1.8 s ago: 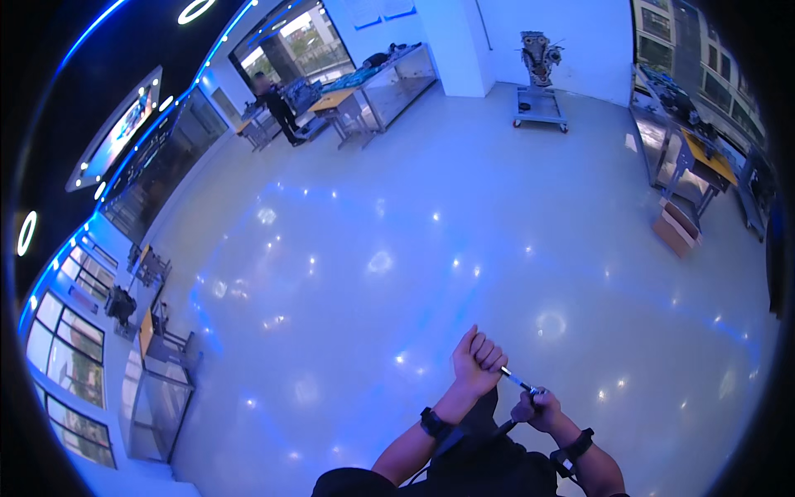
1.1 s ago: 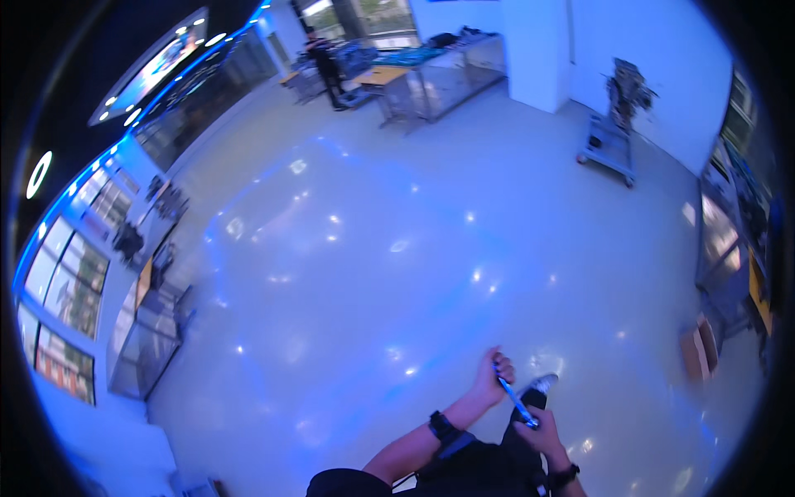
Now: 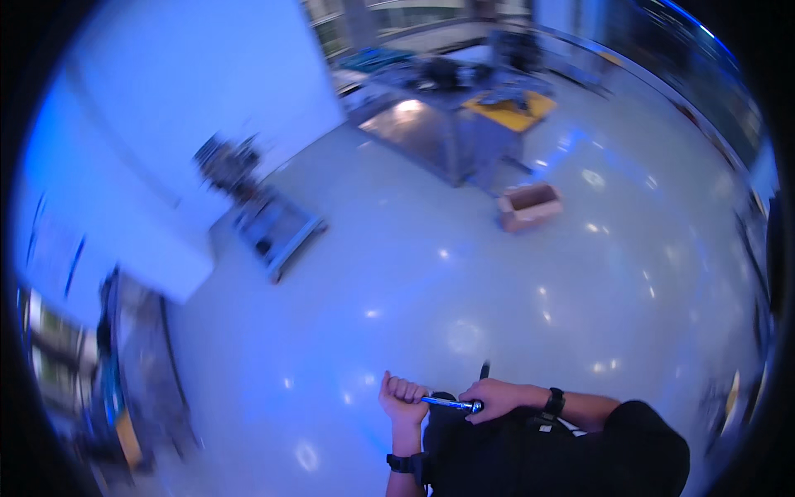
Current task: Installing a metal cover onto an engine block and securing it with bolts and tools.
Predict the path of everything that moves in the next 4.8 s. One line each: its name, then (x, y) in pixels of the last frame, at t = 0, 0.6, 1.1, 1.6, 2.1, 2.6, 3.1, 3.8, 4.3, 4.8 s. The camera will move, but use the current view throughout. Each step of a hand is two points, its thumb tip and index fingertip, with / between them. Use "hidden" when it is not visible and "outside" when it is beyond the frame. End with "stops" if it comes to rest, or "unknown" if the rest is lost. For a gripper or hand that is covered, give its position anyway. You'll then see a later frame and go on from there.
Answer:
chrome ratchet wrench with extension bar and socket: (462, 405) (459, 327) (363, 288) (285, 251) (267, 200) (274, 160) (261, 146) (228, 133) (227, 140) (231, 143)
left hand: (386, 372)/(393, 394) (435, 255)/(425, 273) (316, 253)/(313, 270) (250, 252)/(255, 263) (240, 207)/(242, 215) (247, 173)/(249, 175) (241, 163)/(246, 161) (211, 160)/(209, 161) (204, 172)/(201, 173) (205, 170)/(202, 172)
right hand: (470, 418)/(472, 408) (454, 349)/(454, 348) (365, 300)/(364, 302) (287, 256)/(291, 261) (270, 205)/(272, 207) (278, 159)/(277, 161) (264, 142)/(264, 145) (228, 126)/(231, 132) (229, 135)/(230, 139) (232, 138)/(234, 141)

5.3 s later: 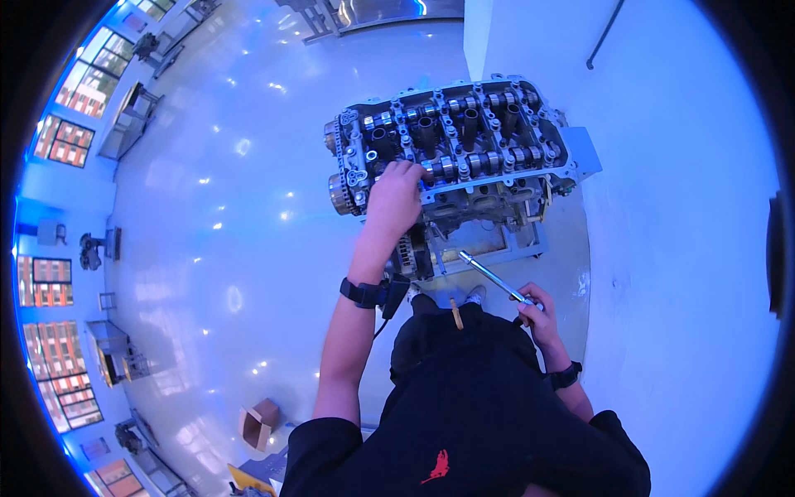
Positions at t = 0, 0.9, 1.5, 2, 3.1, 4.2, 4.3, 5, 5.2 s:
chrome ratchet wrench with extension bar and socket: (513, 293) (493, 305) (496, 302) (491, 307) (452, 347) (220, 373) (218, 374) (173, 381) (155, 358)
left hand: (416, 181)/(421, 173) (364, 199)/(361, 195) (356, 196)/(351, 192) (358, 202)/(350, 196) (402, 334)/(403, 328) (238, 388)/(240, 385) (232, 389)/(233, 386) (185, 391)/(185, 391) (167, 372)/(167, 372)
right hand: (521, 303)/(518, 299) (498, 315)/(501, 309) (499, 318)/(502, 310) (495, 317)/(498, 306) (457, 354)/(457, 343) (214, 380)/(217, 377) (211, 379)/(216, 377) (167, 383)/(169, 381) (149, 354)/(151, 354)

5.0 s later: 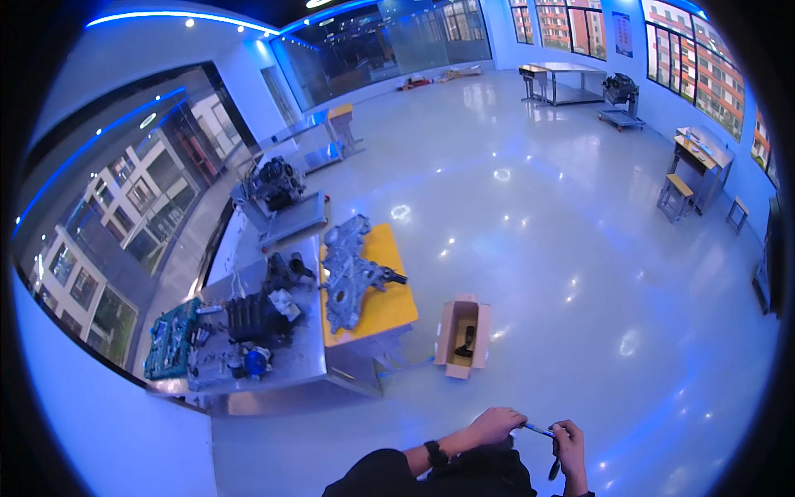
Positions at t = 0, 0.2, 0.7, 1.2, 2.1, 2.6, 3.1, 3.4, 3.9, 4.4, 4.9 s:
chrome ratchet wrench with extension bar and socket: (548, 434) (615, 422) (656, 361) (689, 336) (737, 291) (750, 301) (759, 285) (762, 268) (762, 262) (769, 262) (769, 264)
left hand: (521, 426)/(525, 422) (588, 407)/(590, 405) (630, 374)/(630, 370) (671, 346)/(670, 342) (733, 273)/(730, 276) (743, 295)/(740, 296) (752, 282)/(752, 284) (754, 268)/(753, 269) (758, 263)/(754, 266) (765, 265)/(761, 268) (767, 264)/(765, 271)
right hand: (556, 430)/(556, 430) (629, 421)/(626, 421) (663, 352)/(658, 350) (695, 332)/(693, 332) (738, 292)/(736, 291) (753, 295)/(752, 295) (762, 280)/(762, 280) (768, 263)/(764, 263) (767, 256)/(764, 257) stops

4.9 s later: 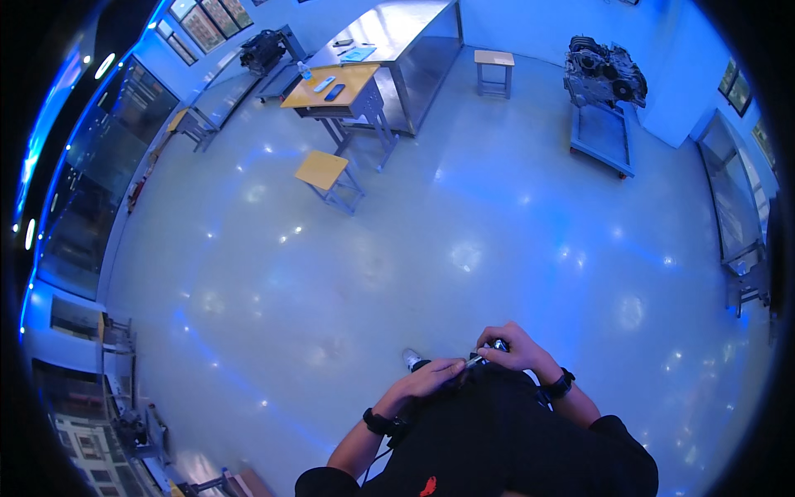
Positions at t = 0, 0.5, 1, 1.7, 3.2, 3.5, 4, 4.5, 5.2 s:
chrome ratchet wrench with extension bar and socket: (486, 353) (483, 345) (484, 351) (478, 352) (342, 374) (339, 401) (372, 415) (393, 404) (394, 406)
left hand: (467, 364)/(464, 378) (463, 357)/(456, 356) (463, 367)/(455, 369) (455, 372)/(452, 372) (337, 388)/(336, 386) (344, 417)/(345, 414) (367, 436)/(363, 432) (383, 423)/(380, 416) (385, 429)/(384, 423)
right hand: (483, 352)/(483, 347) (482, 336)/(483, 338) (483, 347)/(483, 344) (470, 345)/(474, 343) (333, 374)/(339, 367) (328, 408)/(329, 401) (362, 414)/(366, 409) (389, 400)/(391, 395) (391, 404)/(392, 398)

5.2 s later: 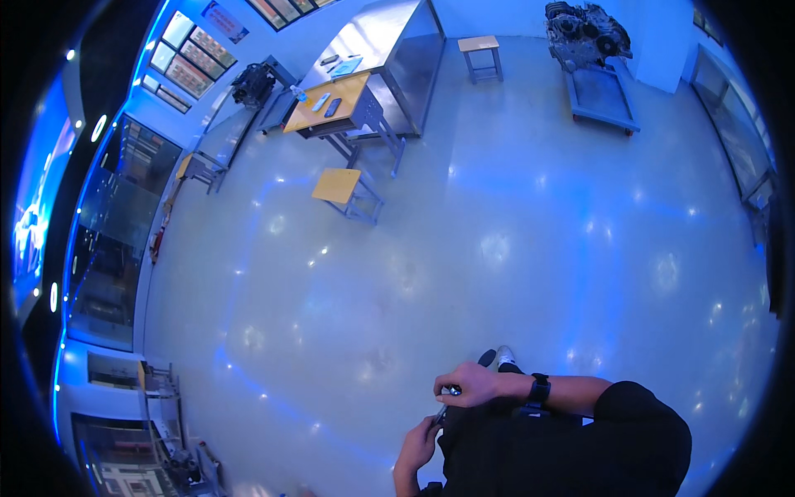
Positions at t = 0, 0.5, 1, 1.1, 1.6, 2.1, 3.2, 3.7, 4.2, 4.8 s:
chrome ratchet wrench with extension bar and socket: (447, 400) (449, 399) (450, 394) (451, 392) (458, 387) (435, 418) outside outside outside outside
left hand: (440, 427)/(439, 420) (436, 421)/(434, 413) (419, 411)/(410, 405) (418, 410)/(409, 403) (414, 413)/(412, 403) (385, 443)/(386, 439) outside outside outside outside
right hand: (444, 398)/(444, 392) (451, 393)/(447, 389) (458, 392)/(452, 388) (460, 390)/(455, 387) (467, 383)/(462, 380) (441, 407)/(438, 405) outside outside outside outside

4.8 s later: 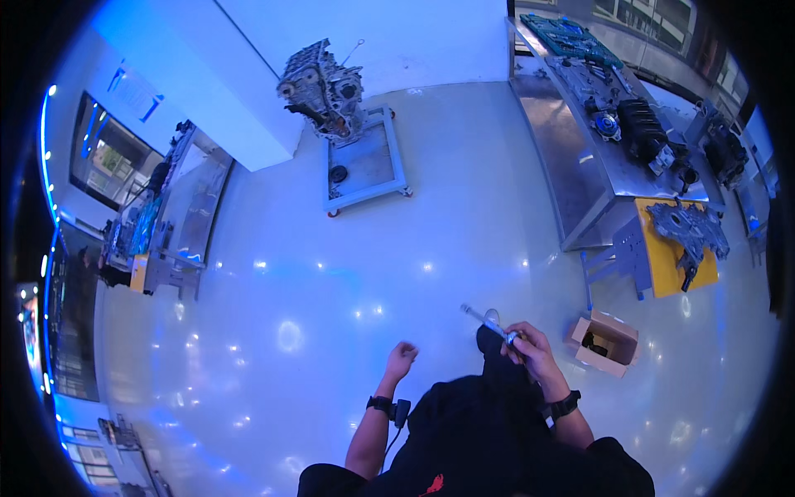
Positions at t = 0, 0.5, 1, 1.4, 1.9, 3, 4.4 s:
chrome ratchet wrench with extension bar and socket: (499, 331) (492, 173) (419, 103) (396, 76) (365, 54) (345, 41) (339, 30)
left hand: (415, 349)/(412, 349) (412, 368)/(415, 369) (355, 202)/(357, 204) (361, 101)/(364, 100) (355, 79)/(353, 83) (358, 56)/(351, 59) (358, 65)/(347, 75)
right hand: (518, 333)/(508, 325) (504, 167)/(504, 175) (425, 101)/(425, 105) (406, 67)/(402, 75) (362, 36)/(359, 44) (339, 25)/(335, 37) (346, 22)/(338, 30)

